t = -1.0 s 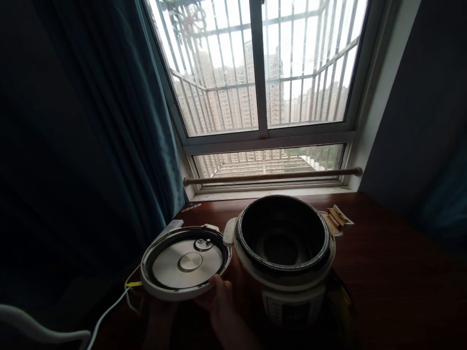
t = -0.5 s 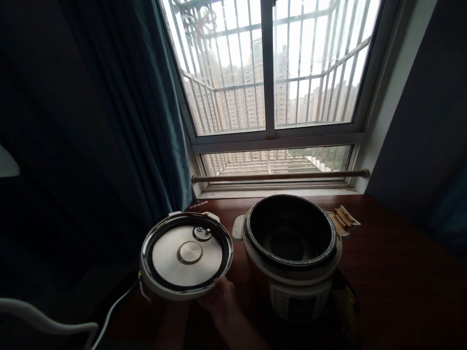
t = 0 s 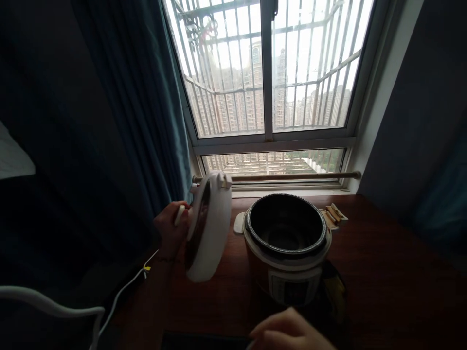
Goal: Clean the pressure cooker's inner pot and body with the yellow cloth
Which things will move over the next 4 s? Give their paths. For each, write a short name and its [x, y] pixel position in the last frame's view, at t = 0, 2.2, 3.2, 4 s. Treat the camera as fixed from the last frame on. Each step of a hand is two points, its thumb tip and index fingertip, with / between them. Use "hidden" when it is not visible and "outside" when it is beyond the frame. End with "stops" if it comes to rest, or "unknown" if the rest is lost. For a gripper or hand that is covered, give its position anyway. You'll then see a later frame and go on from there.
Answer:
pressure cooker lid: [207, 227] [287, 224] stops
pressure cooker body with inner pot: [287, 253] [287, 267] stops
left hand: [188, 210]/[190, 208] [301, 205]/[292, 200] [302, 202]/[289, 198] [301, 202]/[289, 197]

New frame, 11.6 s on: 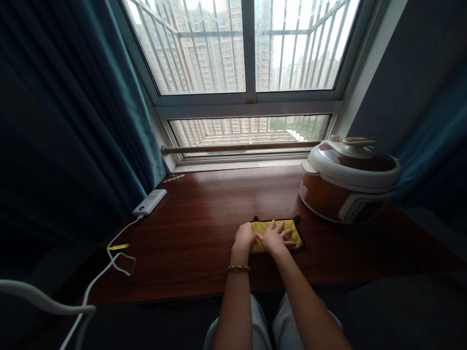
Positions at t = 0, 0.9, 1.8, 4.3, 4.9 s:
yellow cloth with black trim: [276, 235] [356, 251] [365, 256] stops
left hand: [255, 239]/[254, 234] [287, 249]/[289, 248] [278, 222]/[284, 230] [280, 227]/[283, 238] [280, 227]/[284, 238]
right hand: [254, 232]/[273, 222] [340, 246]/[355, 235] [273, 220]/[252, 226] [277, 226]/[259, 236] [276, 226]/[260, 236]

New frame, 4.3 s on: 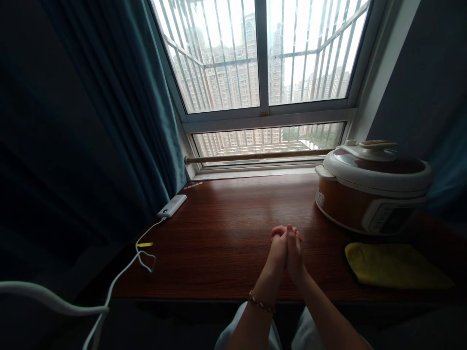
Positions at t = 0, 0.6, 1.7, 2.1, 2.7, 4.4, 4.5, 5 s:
left hand: [295, 228]/[299, 240] [295, 229]/[299, 240] [295, 230]/[301, 241] [296, 229]/[300, 241] [295, 229]/[299, 241] [291, 227]/[295, 233] [293, 232]/[291, 234] [304, 258]/[297, 250]
right hand: [292, 226]/[273, 237] [290, 226]/[274, 237] [291, 227]/[275, 238] [291, 227]/[275, 237] [292, 227]/[274, 237] [287, 227]/[285, 224] [291, 229]/[297, 224] [309, 238]/[322, 242]

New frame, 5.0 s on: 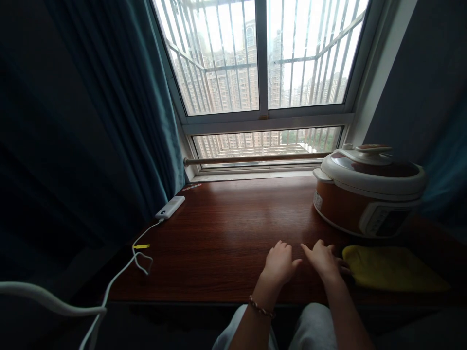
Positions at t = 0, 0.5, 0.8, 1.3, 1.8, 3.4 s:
yellow cloth with black trim: [390, 268] [293, 255] [282, 253] [262, 254] [244, 254] [186, 264]
left hand: [302, 261]/[295, 252] [299, 260]/[292, 248] [302, 269]/[295, 260] [284, 248]/[275, 243] [280, 259]/[263, 242] [221, 263]/[219, 247]
right hand: [307, 240]/[320, 245] [299, 232]/[298, 233] [300, 236]/[298, 239] [297, 236]/[296, 240] [293, 238]/[291, 241] [289, 238]/[288, 243]

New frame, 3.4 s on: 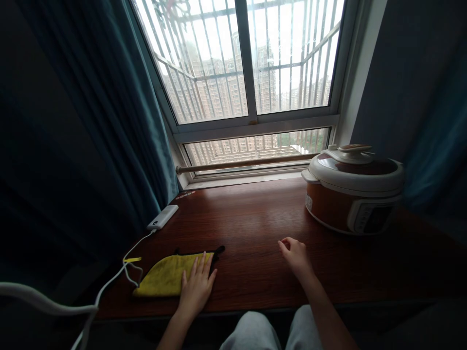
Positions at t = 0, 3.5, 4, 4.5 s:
pressure cooker lid: [355, 168] [183, 188] [174, 188] [174, 188]
pressure cooker body with inner pot: [350, 204] [193, 224] [189, 222] [189, 222]
left hand: [214, 271]/[212, 255] [161, 187]/[154, 201] [144, 188]/[137, 201] [225, 175]/[222, 164]
right hand: [280, 241]/[279, 246] [222, 171]/[228, 179] [225, 177]/[225, 186] unknown

